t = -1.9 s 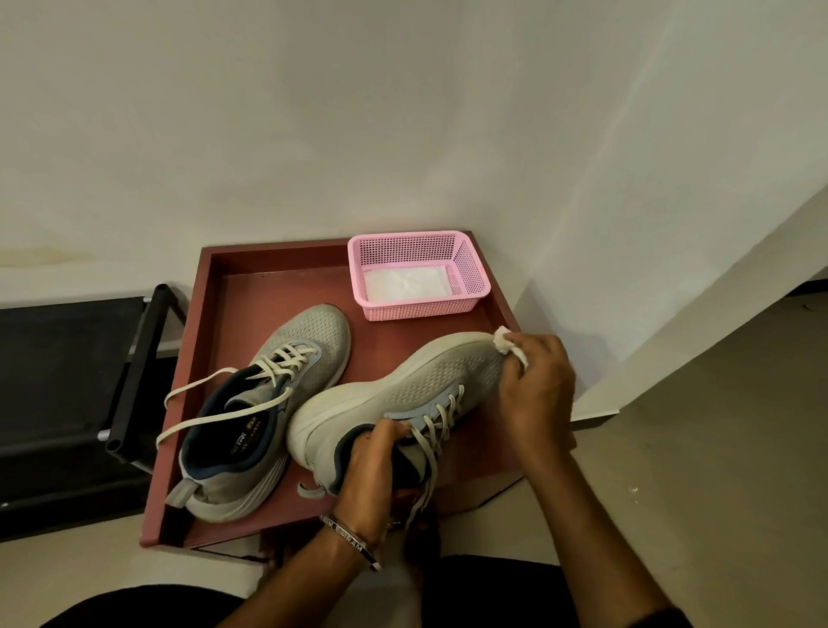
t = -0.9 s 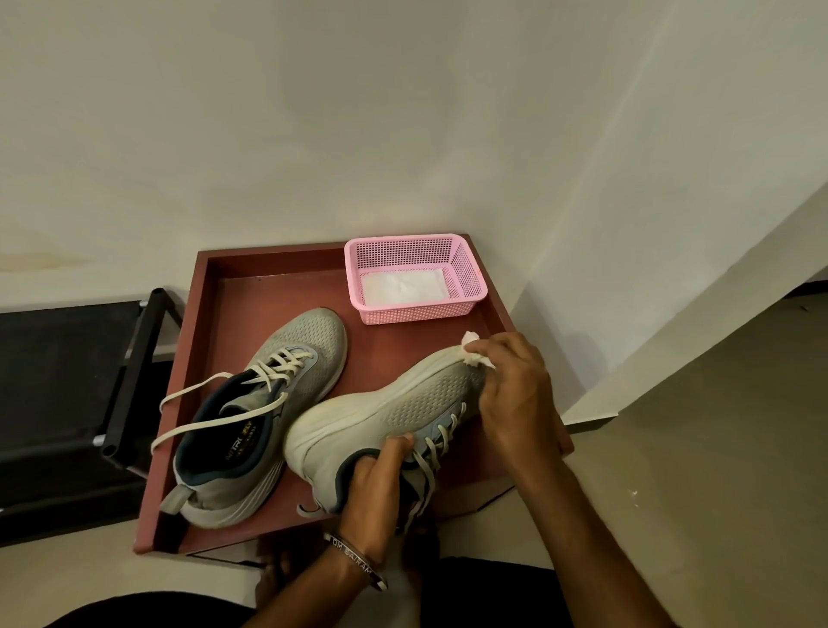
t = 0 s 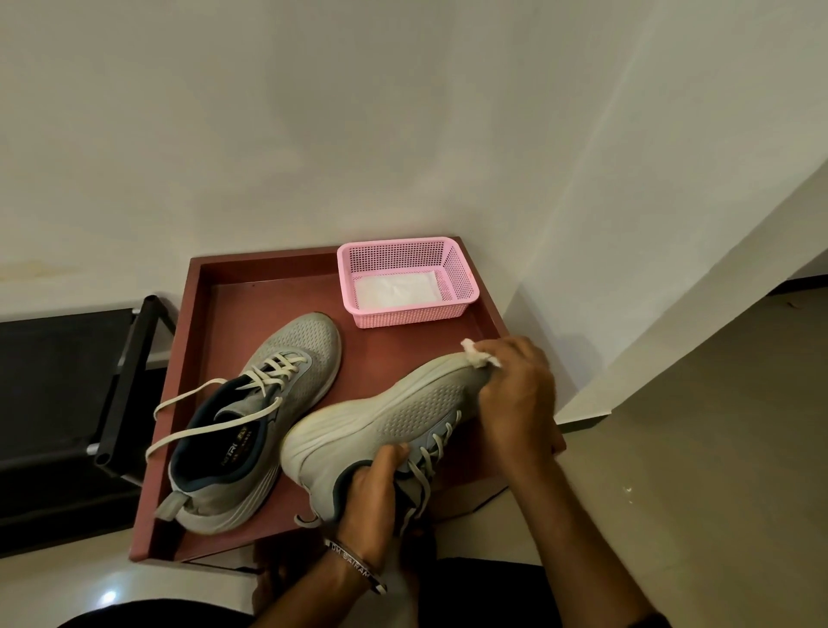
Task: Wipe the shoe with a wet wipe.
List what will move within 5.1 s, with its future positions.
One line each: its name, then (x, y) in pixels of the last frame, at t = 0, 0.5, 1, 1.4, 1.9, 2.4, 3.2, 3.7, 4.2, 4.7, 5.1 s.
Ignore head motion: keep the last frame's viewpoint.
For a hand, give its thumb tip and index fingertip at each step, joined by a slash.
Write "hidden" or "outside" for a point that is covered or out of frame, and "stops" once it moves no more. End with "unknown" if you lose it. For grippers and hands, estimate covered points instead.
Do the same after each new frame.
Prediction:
crumpled white wet wipe: (479, 355) (498, 358) (468, 356) (443, 369) (443, 386) (463, 374) (459, 373) (479, 368) (454, 372) (428, 398) (408, 398)
left hand: (404, 443)/(433, 444) (404, 443)/(429, 440) (413, 440)/(432, 469) (425, 445)/(421, 488) (427, 459)/(451, 458) (431, 450)/(441, 428) (427, 449)/(439, 427) (426, 451)/(430, 427) (427, 444)/(442, 429) (436, 438)/(430, 471) (427, 450)/(438, 470)
right hand: (488, 365)/(482, 345) (507, 368)/(497, 347) (476, 374)/(465, 350) (466, 385)/(448, 360) (466, 397)/(435, 379) (479, 381)/(457, 364) (467, 378)/(448, 366) (492, 375)/(475, 357) (476, 379)/(453, 366) (455, 397)/(423, 388) (425, 411)/(404, 383)

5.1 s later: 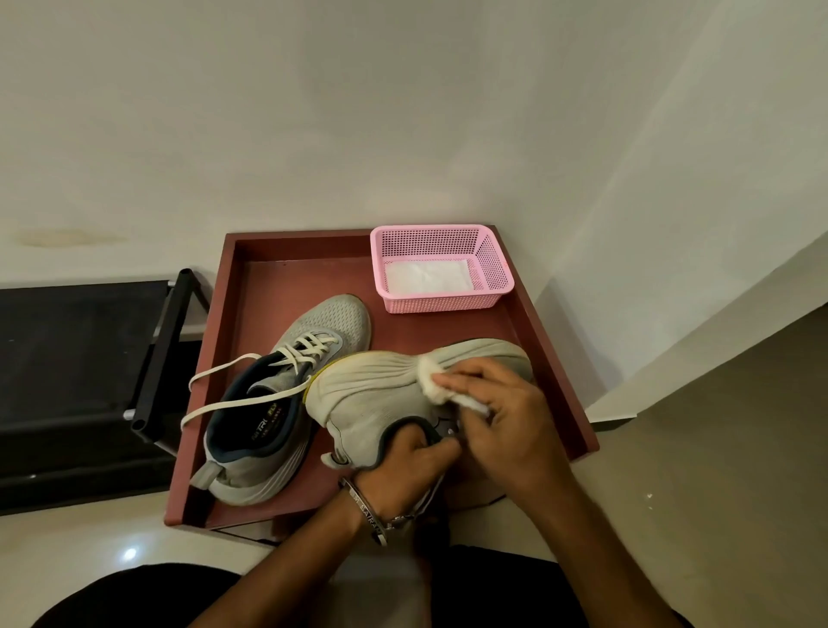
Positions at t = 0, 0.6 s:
crumpled white wet wipe: (442, 386) (490, 376)
left hand: (458, 440)/(469, 461) (465, 434)/(478, 436)
right hand: (459, 400)/(439, 371) (494, 388)/(485, 367)

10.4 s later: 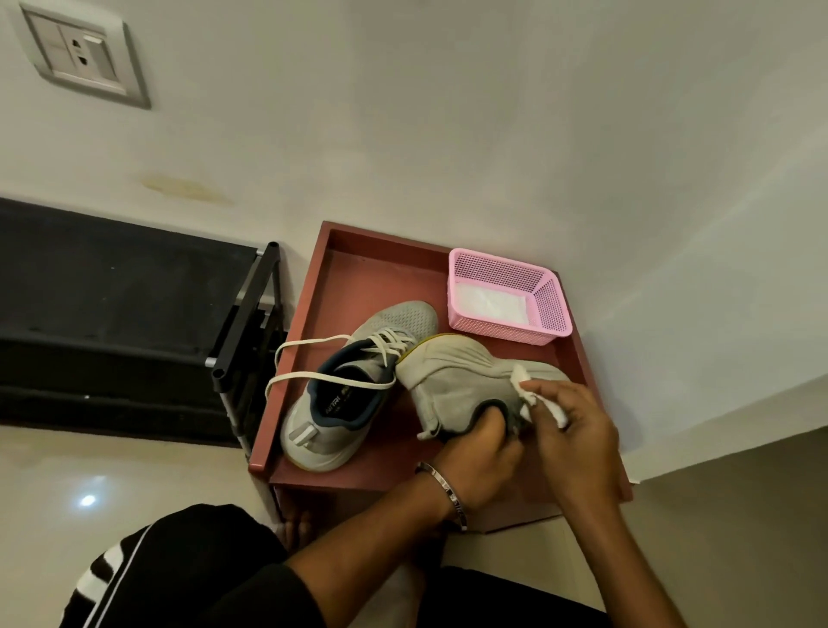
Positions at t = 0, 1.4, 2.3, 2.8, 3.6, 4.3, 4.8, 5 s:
grey sneaker: (476, 386) (498, 398) (492, 398) (495, 397) (489, 399) (529, 426) (538, 428) (534, 421)
crumpled white wet wipe: (533, 394) (552, 397) (544, 402) (540, 431) (521, 433) (591, 417) (607, 408) (587, 387)
left hand: (514, 425)/(506, 425) (517, 428)/(511, 402) (491, 411)/(509, 398) (505, 406)/(524, 390) (462, 393)/(472, 356) (509, 446)/(524, 385) (533, 440)/(543, 384) (535, 426)/(534, 380)
right hand: (533, 400)/(521, 379) (551, 408)/(545, 389) (556, 412)/(549, 400) (549, 429)/(543, 418) (533, 426)/(524, 418) (598, 417)/(593, 410) (616, 407)/(614, 402) (593, 390)/(592, 381)

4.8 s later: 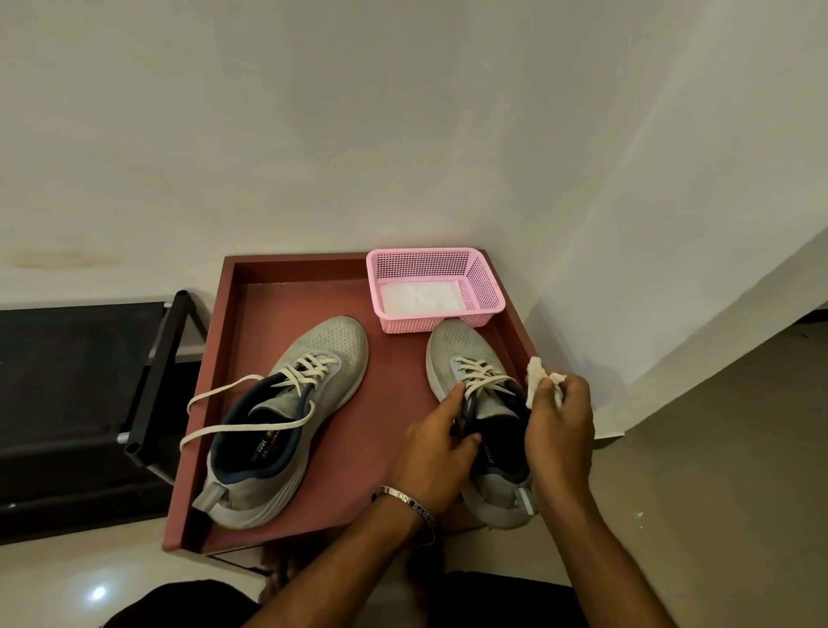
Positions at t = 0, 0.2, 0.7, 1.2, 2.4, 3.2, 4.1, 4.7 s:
grey sneaker: (282, 417) (282, 417) (282, 417) (282, 417) (282, 417) (282, 417) (300, 398) (301, 439)
crumpled white wet wipe: (540, 381) (504, 368) (391, 402) (342, 391) (358, 388) (358, 391) (373, 385) (347, 385)
left hand: (473, 434)/(472, 372) (466, 420)/(459, 372) (297, 427)/(299, 421) (268, 408)/(253, 408) (201, 332)/(201, 340) (159, 357)/(181, 341) (301, 430)/(299, 413) (282, 411)/(298, 420)
right hand: (547, 378)/(546, 373) (509, 370)/(509, 360) (378, 391)/(386, 379) (321, 391)/(328, 377) (344, 384)/(344, 377) (343, 387)/(344, 372) (368, 388)/(367, 371) (346, 396)/(331, 373)

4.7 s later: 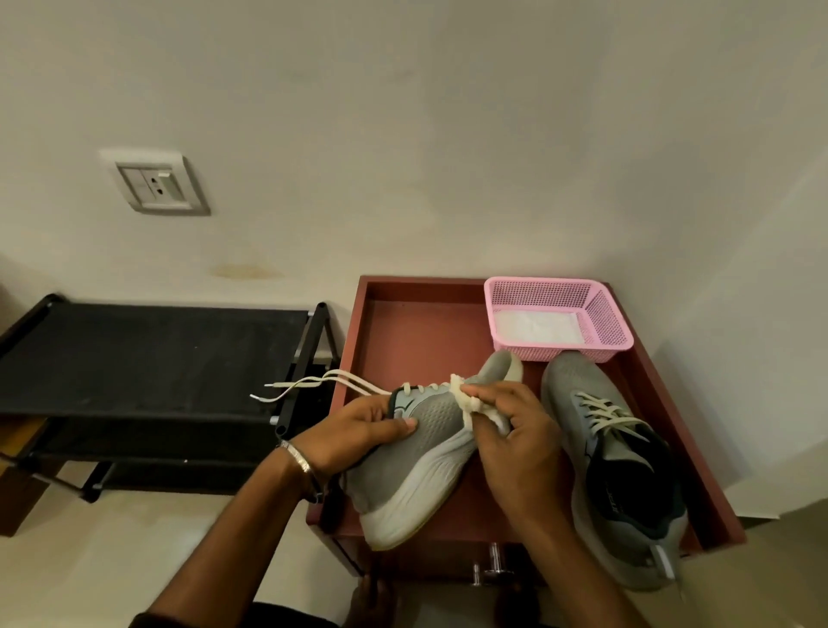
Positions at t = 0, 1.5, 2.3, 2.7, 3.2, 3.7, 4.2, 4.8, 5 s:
grey sneaker: (427, 447) (414, 433) (422, 431) (425, 430) (424, 431) (422, 428) stops
crumpled white wet wipe: (474, 403) (413, 451) (424, 460) (429, 454) (425, 452) (345, 526) (392, 494) (423, 465) (394, 490)
left hand: (413, 418)/(427, 428) (396, 376)/(386, 417) (395, 373)/(391, 413) (399, 375)/(389, 414) (402, 375)/(388, 415) (398, 377)/(388, 411) (396, 376)/(385, 411) stops
right hand: (470, 413)/(460, 389) (437, 455)/(413, 441) (439, 454)/(425, 451) (444, 453)/(426, 447) (430, 453)/(416, 449) (348, 540)/(350, 548) (418, 473)/(400, 475) (440, 467)/(415, 460) (426, 472)/(404, 465)

